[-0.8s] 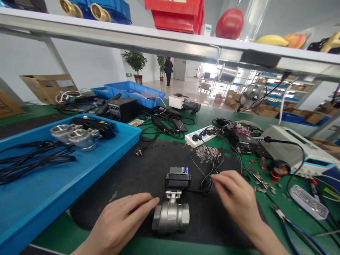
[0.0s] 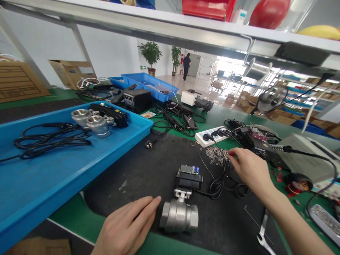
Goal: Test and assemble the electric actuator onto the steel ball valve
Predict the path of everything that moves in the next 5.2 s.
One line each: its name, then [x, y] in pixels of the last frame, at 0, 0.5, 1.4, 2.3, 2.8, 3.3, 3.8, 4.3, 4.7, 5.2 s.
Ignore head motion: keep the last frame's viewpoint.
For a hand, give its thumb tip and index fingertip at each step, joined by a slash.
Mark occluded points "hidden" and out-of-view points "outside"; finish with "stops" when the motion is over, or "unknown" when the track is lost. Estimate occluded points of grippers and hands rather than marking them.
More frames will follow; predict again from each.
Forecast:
left hand: [149, 211]/[159, 200] [149, 209]/[158, 199] [170, 236]/[182, 227] [176, 203]/[176, 204] [172, 207]/[174, 207] [175, 210]/[176, 209] [174, 212]/[179, 207] [174, 210]/[181, 206] [172, 210]/[183, 205] [171, 209]/[181, 205]
right hand: [229, 156]/[229, 155] [211, 163]/[215, 160] [185, 233]/[186, 233] [189, 200]/[189, 202] [187, 201]/[185, 203] [188, 202]/[187, 209] [189, 201]/[187, 208] [191, 202]/[188, 206] stops

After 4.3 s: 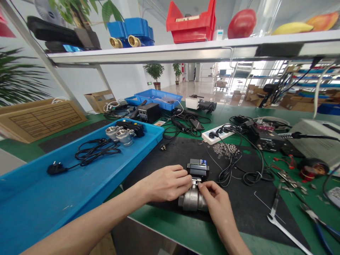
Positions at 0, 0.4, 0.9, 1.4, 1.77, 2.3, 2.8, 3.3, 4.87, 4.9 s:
left hand: [187, 188]/[192, 186] [186, 189]/[193, 186] [184, 188]/[192, 186] [183, 190]/[193, 186] [184, 190]/[193, 187] [186, 189]/[194, 186] [187, 202]/[187, 184] [187, 198]/[183, 182] [202, 212]/[204, 190] [203, 212]/[204, 190]

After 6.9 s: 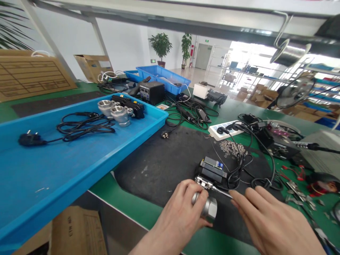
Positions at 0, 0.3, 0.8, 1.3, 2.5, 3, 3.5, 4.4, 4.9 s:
steel ball valve with black electric actuator: [207, 186] [207, 185] [208, 185] [207, 186] [208, 185] [207, 187] [207, 188] [204, 204] [204, 192]
silver open-end wrench: [228, 195] [228, 192] [223, 194] [230, 198] hidden hidden [260, 220] [213, 184] [198, 173]
left hand: [208, 223]/[207, 195] [208, 228]/[207, 196] [210, 223]/[208, 197] [211, 226]/[208, 198] [213, 223]/[208, 196] [197, 184]/[198, 185] [197, 184]/[198, 190] [201, 205]/[201, 190] [200, 202]/[199, 184]
right hand: [249, 208]/[232, 197] [241, 203]/[236, 207] [227, 200]/[226, 206] [236, 203]/[233, 205] unknown

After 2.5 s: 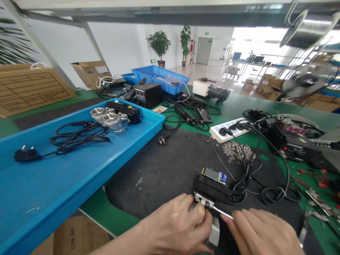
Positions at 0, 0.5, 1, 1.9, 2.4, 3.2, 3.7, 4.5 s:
steel ball valve with black electric actuator: [208, 201] [207, 209] [206, 210] [202, 232] [202, 215] [203, 218] [206, 218] [204, 214]
silver open-end wrench: hidden hidden [260, 253] [212, 208] [195, 192] hidden hidden hidden
left hand: [214, 254]/[208, 216] [194, 205]/[195, 205] [194, 204]/[195, 212] [198, 233]/[199, 213] [198, 229]/[197, 205] [200, 232]/[199, 208] outside/[209, 211] outside/[207, 212]

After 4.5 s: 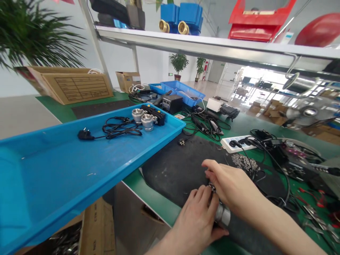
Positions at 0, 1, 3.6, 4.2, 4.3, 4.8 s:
steel ball valve with black electric actuator: [218, 198] [224, 197] [229, 199] [245, 214] [247, 215] [269, 200]
silver open-end wrench: hidden [215, 173] outside stops
left hand: [226, 238]/[222, 195] [224, 230]/[217, 200] [223, 229]/[227, 202] [237, 238]/[247, 218] [237, 229]/[252, 223] [246, 198]/[251, 183]
right hand: [209, 174]/[202, 168] [202, 177]/[198, 178] [279, 237]/[280, 224] [260, 203]/[249, 194] [259, 203]/[250, 192] [298, 200]/[277, 177]

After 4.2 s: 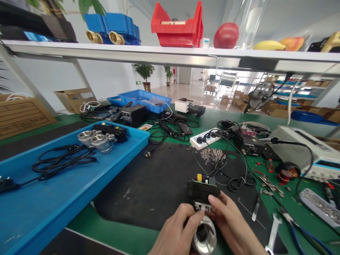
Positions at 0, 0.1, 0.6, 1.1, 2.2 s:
steel ball valve with black electric actuator: [203, 211] [203, 213] [223, 188] [225, 185] [213, 181]
left hand: [200, 239]/[204, 215] [197, 231]/[206, 220] [208, 192]/[210, 177] [189, 159]/[199, 155] [219, 188]/[210, 165]
right hand: [211, 196]/[207, 189] [209, 197]/[208, 186] [235, 182]/[226, 164] [233, 186]/[235, 165] [220, 144]/[219, 142]

